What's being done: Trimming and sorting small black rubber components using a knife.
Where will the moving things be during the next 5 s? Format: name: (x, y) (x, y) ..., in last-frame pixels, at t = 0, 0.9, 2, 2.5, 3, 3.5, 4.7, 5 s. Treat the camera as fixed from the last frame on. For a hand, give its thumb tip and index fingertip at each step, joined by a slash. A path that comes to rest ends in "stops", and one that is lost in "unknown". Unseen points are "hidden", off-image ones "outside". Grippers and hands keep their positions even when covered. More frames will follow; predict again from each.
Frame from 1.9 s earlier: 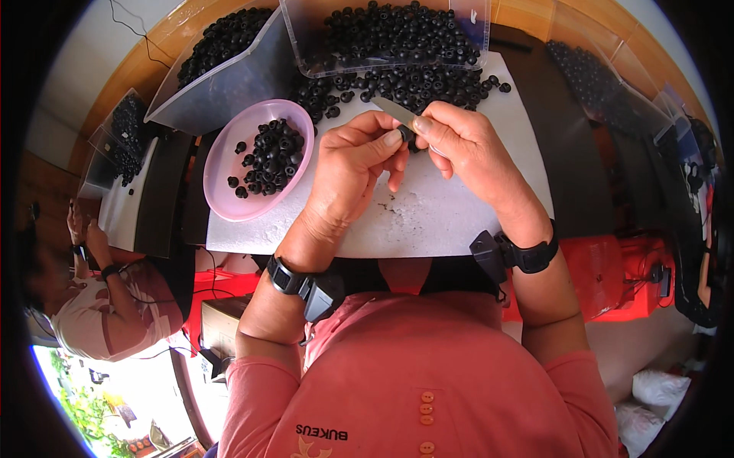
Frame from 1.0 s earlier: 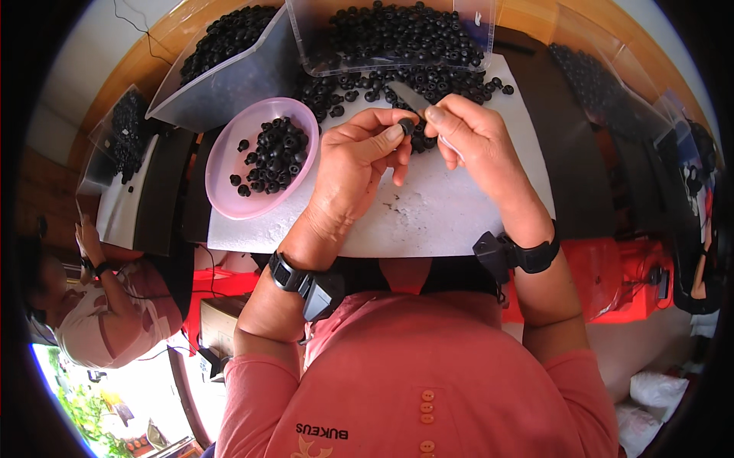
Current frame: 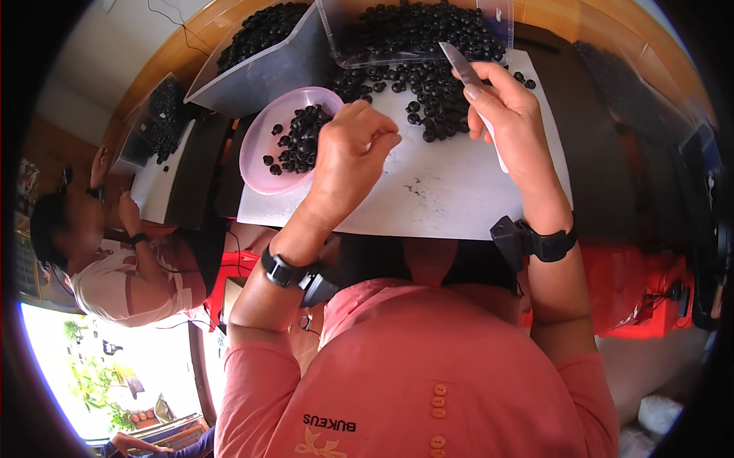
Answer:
small knife with pink handle: (476, 89) (458, 91) (454, 156) (477, 114) (429, 72) (420, 88) (418, 102) (419, 102)
small black rubber component: hidden (404, 118) (396, 136) (407, 109) (402, 83) (402, 89) (410, 94) (411, 95)
left hand: (392, 140)/(389, 135) (404, 124)/(400, 111) (391, 143)/(396, 133) (406, 115)/(414, 111) (393, 81)/(410, 75) (388, 84)/(406, 78) (396, 96)/(415, 88) (397, 98)/(416, 91)
right hand: (468, 88)/(456, 79) (457, 95)/(460, 101) (453, 153)/(476, 152) (487, 127)/(487, 122) (437, 73)/(427, 79) (423, 94)/(429, 82) (421, 112)/(423, 90) (421, 114)/(422, 91)

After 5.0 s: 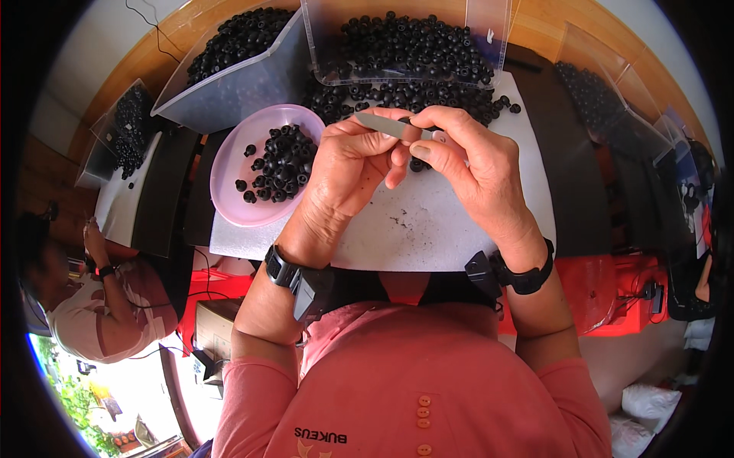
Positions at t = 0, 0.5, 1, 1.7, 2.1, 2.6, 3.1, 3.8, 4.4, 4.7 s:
small knife with pink handle: (417, 134) (416, 137) (422, 125) (461, 90) (494, 94) (496, 91) (436, 116) (430, 129) (439, 110) (425, 122)
small black rubber component: (405, 123) (404, 126) (410, 129) (390, 123) hidden hidden hidden hidden hidden hidden
small black rubber component: hidden hidden hidden hidden hidden (392, 124) (419, 130) (420, 140) (405, 136) (406, 137)
left hand: (390, 126)/(410, 119) (393, 129)/(410, 122) (398, 125)/(416, 122) (375, 122)/(388, 115) (318, 154)/(322, 135) (388, 132)/(388, 120) (411, 126)/(426, 120) (406, 137)/(421, 133) (394, 131)/(413, 127) (395, 132)/(414, 128)
right hand: (418, 147)/(422, 122) (418, 148)/(420, 125) (427, 135)/(432, 114) (464, 103)/(461, 96) (496, 100)/(488, 94) (499, 93)/(487, 96) (436, 150)/(436, 124) (426, 151)/(430, 129) (430, 126)/(433, 123) (429, 124)/(430, 141)

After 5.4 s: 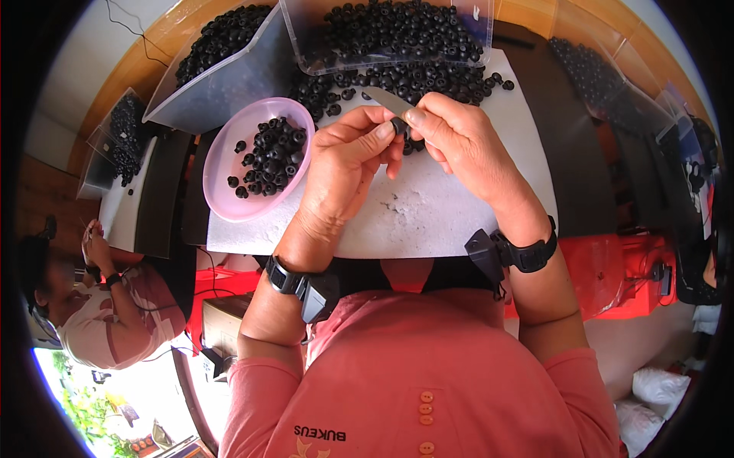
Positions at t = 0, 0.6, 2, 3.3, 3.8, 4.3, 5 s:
small knife with pink handle: (411, 113) (409, 113) (402, 117) (454, 78) (441, 93) (422, 101) (412, 103)
small black rubber component: hidden hidden hidden (397, 133) (391, 112) (408, 123) (386, 122)
left hand: (387, 120)/(399, 117) (387, 119)/(400, 118) (379, 119)/(397, 115) (388, 143)/(399, 126) (381, 111)/(394, 109) (389, 116)/(407, 116) (374, 118)/(393, 114)
right hand: (411, 114)/(422, 136) (411, 114)/(419, 139) (407, 114)/(409, 141) (448, 79)/(440, 98) (424, 122)/(431, 109) (414, 137)/(419, 108) (405, 125)/(420, 123)

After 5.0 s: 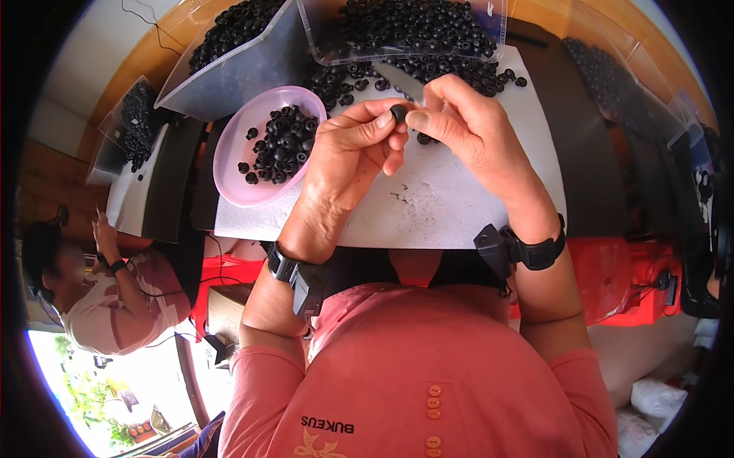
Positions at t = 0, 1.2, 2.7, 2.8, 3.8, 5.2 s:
small knife with pink handle: (424, 95) (415, 113) (471, 67) (475, 66) (448, 79) (437, 91)
small black rubber component: hidden hidden hidden hidden (403, 143) (408, 102)
left hand: (386, 109)/(405, 105) (388, 116)/(401, 117) (294, 127)/(296, 113) (309, 126)/(311, 114) (381, 145)/(393, 132) (400, 101)/(411, 101)
right hand: (417, 116)/(431, 115) (416, 112)/(423, 133) (471, 67)/(451, 84) (474, 65)/(454, 82) (446, 82)/(444, 100) (439, 87)/(438, 114)

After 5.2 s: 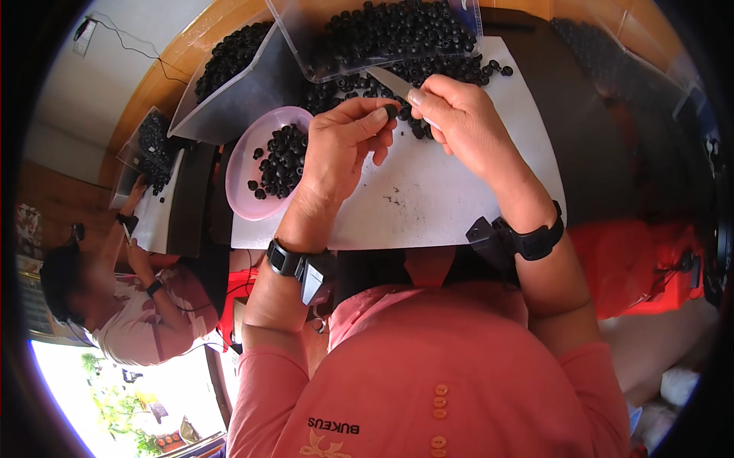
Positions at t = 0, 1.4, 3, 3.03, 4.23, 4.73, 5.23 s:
small knife with pink handle: (415, 96) (403, 108) (401, 104) (402, 105) (497, 59) (562, 69) (541, 64)
small black rubber component: (390, 111) (385, 124) (395, 133) (398, 134) hidden hidden hidden
pile of black rubber components: (415, 82) (415, 82) (415, 82) (415, 82) (415, 82) (425, 78) (437, 100)
left hand: (383, 111)/(395, 108) (375, 122)/(389, 117) (384, 129)/(399, 121) (386, 130)/(400, 121) (322, 140)/(318, 122) (495, 113)/(485, 66) (447, 139)/(448, 101)
right hand: (414, 92)/(421, 118) (404, 109)/(414, 133) (393, 119)/(413, 131) (394, 118)/(411, 130) (483, 51)/(478, 59) (558, 50)/(553, 58) (536, 48)/(527, 52)

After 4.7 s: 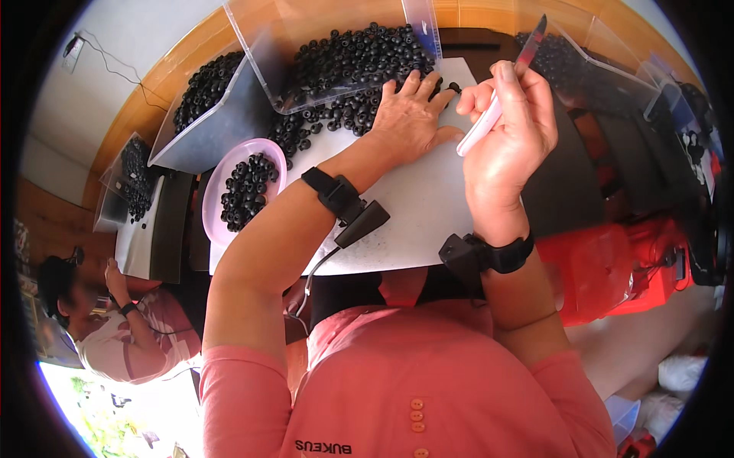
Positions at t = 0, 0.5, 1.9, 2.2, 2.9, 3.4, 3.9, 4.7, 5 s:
small knife with pink handle: (510, 84) (488, 82) (394, 102) (377, 111) (360, 139) (357, 141) (356, 145) (355, 150) (354, 153)
small black rubber component: hidden hidden (346, 193) (346, 184) (357, 159) (348, 160) stops
pile of black rubber components: (384, 105) (391, 126) (337, 123) stops
left hand: (457, 134)/(447, 88) (408, 163)/(408, 126) (345, 207)/(340, 193) (343, 193)/(339, 179) (343, 160)/(360, 151) (338, 158)/(352, 150) (338, 159)/(350, 154) (337, 158)/(348, 160) (338, 162)/(348, 166)
right hand: (504, 65)/(501, 74) (481, 66)/(474, 72) (376, 107)/(390, 121) (367, 129)/(386, 136) (362, 166)/(363, 145) (355, 161)/(361, 141) (357, 143)/(374, 160) (355, 147)/(369, 160) (355, 151)/(367, 162)

